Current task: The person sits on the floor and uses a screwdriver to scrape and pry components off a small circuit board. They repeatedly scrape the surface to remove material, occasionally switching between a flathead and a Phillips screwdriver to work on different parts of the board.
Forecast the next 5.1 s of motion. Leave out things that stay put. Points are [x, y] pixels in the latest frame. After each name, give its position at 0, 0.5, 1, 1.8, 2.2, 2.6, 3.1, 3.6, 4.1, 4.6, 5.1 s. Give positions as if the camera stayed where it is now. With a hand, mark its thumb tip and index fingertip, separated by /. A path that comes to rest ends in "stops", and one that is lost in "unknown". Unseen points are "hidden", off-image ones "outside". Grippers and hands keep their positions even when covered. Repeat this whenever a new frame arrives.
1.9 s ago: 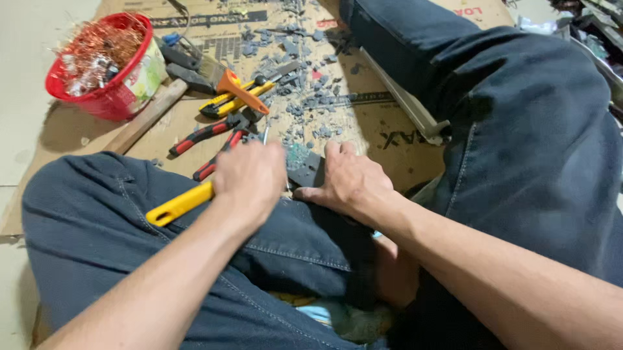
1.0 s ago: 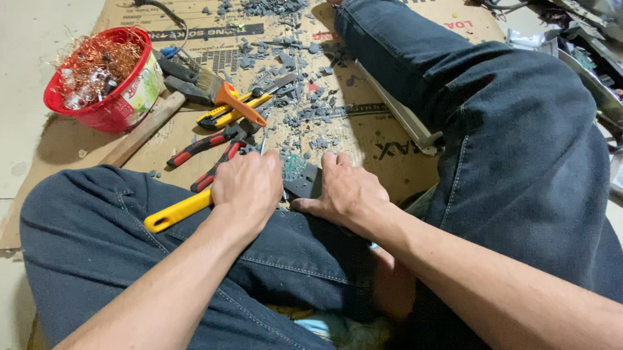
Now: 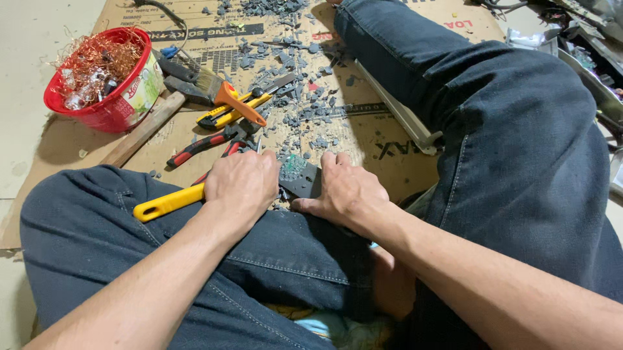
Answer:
yellow-handled scraper knife: [191, 195] [192, 195] [195, 195] [192, 197] [192, 199] [191, 201] [190, 205] [193, 202] [195, 204] [196, 204] [196, 209]

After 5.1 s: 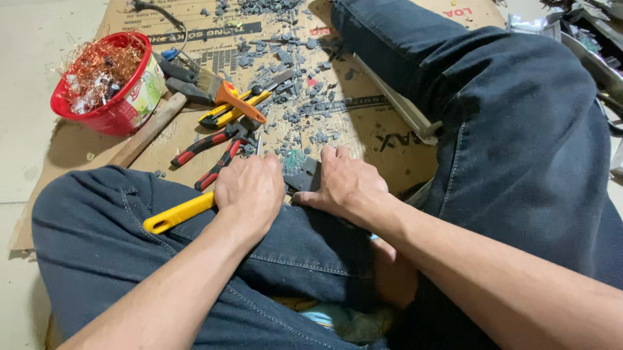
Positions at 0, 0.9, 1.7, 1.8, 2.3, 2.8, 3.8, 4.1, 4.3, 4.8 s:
yellow-handled scraper knife: [200, 204] [204, 204] [202, 207] [202, 207] [202, 194] [185, 172] [188, 183] [189, 182] [196, 188] [182, 194]
left hand: [270, 168]/[267, 172] [279, 163]/[269, 173] [279, 161]/[265, 173] [279, 162]/[266, 173] [268, 169]/[269, 168] [262, 160]/[267, 158] [277, 163]/[270, 177] [268, 162]/[262, 172] [270, 165]/[265, 176] [269, 167]/[271, 173]
right hand: [289, 195]/[333, 166] [291, 196]/[333, 167] [287, 193]/[333, 166] [286, 194]/[333, 167] [288, 198]/[332, 166] [289, 197]/[331, 166] [289, 200]/[332, 167] [290, 199]/[332, 168] [292, 199]/[332, 167] [335, 198]/[318, 163]

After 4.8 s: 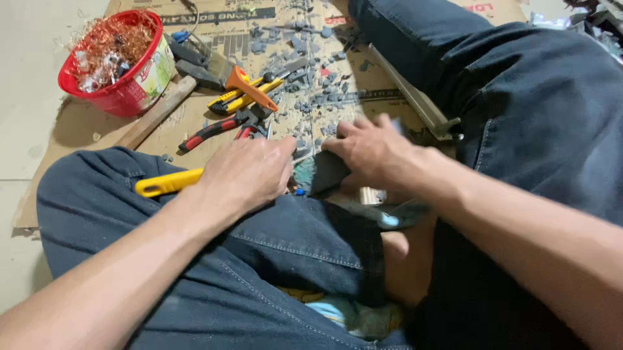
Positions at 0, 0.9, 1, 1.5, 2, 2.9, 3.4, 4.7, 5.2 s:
yellow-handled scraper knife: [192, 177] [181, 103] [194, 141] [211, 126] [219, 117] [191, 143] [211, 165] [215, 170] [218, 169]
dark gray casing with green circuit board: [333, 167] [340, 158] [340, 158] [336, 162] [340, 156] [331, 155] stops
left hand: [282, 154]/[283, 160] [264, 129]/[269, 129] [275, 157]/[275, 162] [290, 161]/[282, 167] [295, 168]/[284, 173] [282, 152]/[269, 160] [295, 149]/[285, 158] [294, 149]/[287, 157] [296, 145]/[288, 154]
right hand: [345, 189]/[329, 153] [314, 190]/[326, 148] [313, 190]/[325, 147] [314, 194]/[322, 151] [320, 195]/[319, 154] [298, 171]/[335, 144] [303, 172]/[342, 157] stops

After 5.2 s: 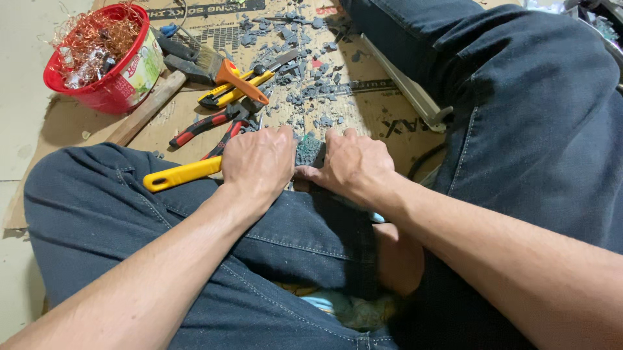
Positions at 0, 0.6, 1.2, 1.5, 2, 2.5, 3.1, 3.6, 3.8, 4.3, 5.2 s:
yellow-handled scraper knife: [207, 166] [207, 170] [211, 175] [211, 178] [207, 176] [206, 174] [201, 172] [205, 170] [205, 172] [209, 173] [207, 182]
left hand: [286, 141]/[279, 150] [286, 145]/[278, 152] [283, 148]/[281, 151] [291, 153]/[284, 158] [287, 143]/[277, 150] [288, 146]/[280, 155] [287, 139]/[272, 152] [292, 140]/[280, 153] [294, 140]/[281, 158] [294, 142]/[279, 154] [286, 146]/[278, 156]

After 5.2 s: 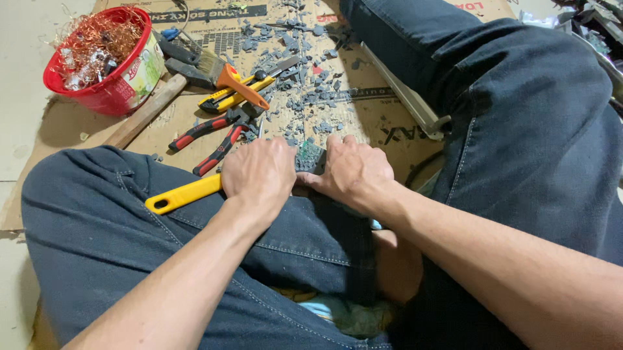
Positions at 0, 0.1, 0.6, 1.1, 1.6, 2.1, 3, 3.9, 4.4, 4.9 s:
yellow-handled scraper knife: [207, 187] [209, 185] [220, 179] [212, 188] [222, 193] [223, 191] [220, 188] [227, 191] [219, 189] [187, 161]
dark gray casing with green circuit board: [322, 160] [323, 161] [322, 161] [322, 161] [323, 161] [323, 159] [323, 160] [324, 161] [322, 158] [346, 176]
left hand: [287, 153]/[278, 162] [289, 151]/[279, 162] [285, 150]/[284, 158] [292, 153]/[281, 161] [294, 163]/[294, 167] [294, 163]/[295, 169] [283, 147]/[286, 154] [298, 159]/[300, 163] [298, 165]/[294, 166] [280, 123]/[257, 144]
right hand: [295, 174]/[337, 159] [296, 174]/[338, 160] [295, 175]/[338, 159] [294, 177]/[339, 158] [303, 178]/[339, 158] [306, 177]/[337, 157] [298, 178]/[339, 157] [307, 178]/[338, 157] [302, 175]/[338, 154] [322, 176]/[355, 172]

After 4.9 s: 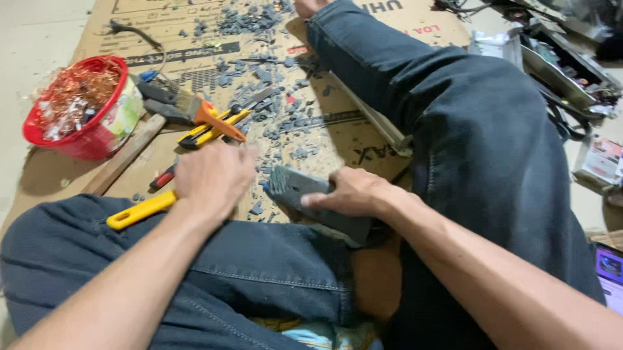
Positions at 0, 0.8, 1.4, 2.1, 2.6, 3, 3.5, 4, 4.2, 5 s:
yellow-handled scraper knife: [164, 201] [174, 199] [174, 199] [174, 199] [174, 199] [174, 199] [174, 199] [174, 199] [182, 188] [206, 152]
dark gray casing with green circuit board: [321, 199] [315, 179] [313, 188] [311, 187] [312, 186] [312, 185] [319, 177] stops
orange-handled paintbrush: [204, 113] [260, 117] [243, 167] [239, 162] [218, 162] [180, 154] [180, 154] [180, 154] [177, 157] [151, 167]
amber-handled screwdriver: [225, 188] [225, 188] hidden hidden hidden hidden [235, 152] [243, 165] [227, 187] [227, 187]
left hand: [252, 156]/[234, 177] [245, 81]/[242, 85] [259, 155]/[255, 155] [262, 148]/[259, 147] [230, 156]/[228, 147] [239, 184]/[243, 180] [238, 173]/[234, 149] [236, 174]/[239, 167] [211, 172]/[219, 164] [215, 164]/[207, 151]
right hand: [297, 202]/[331, 193] [307, 216]/[335, 173] [307, 222]/[333, 184] [304, 218]/[332, 183] [303, 219]/[332, 183] [301, 212]/[332, 181] [316, 205]/[334, 167] [308, 196]/[333, 164] stops

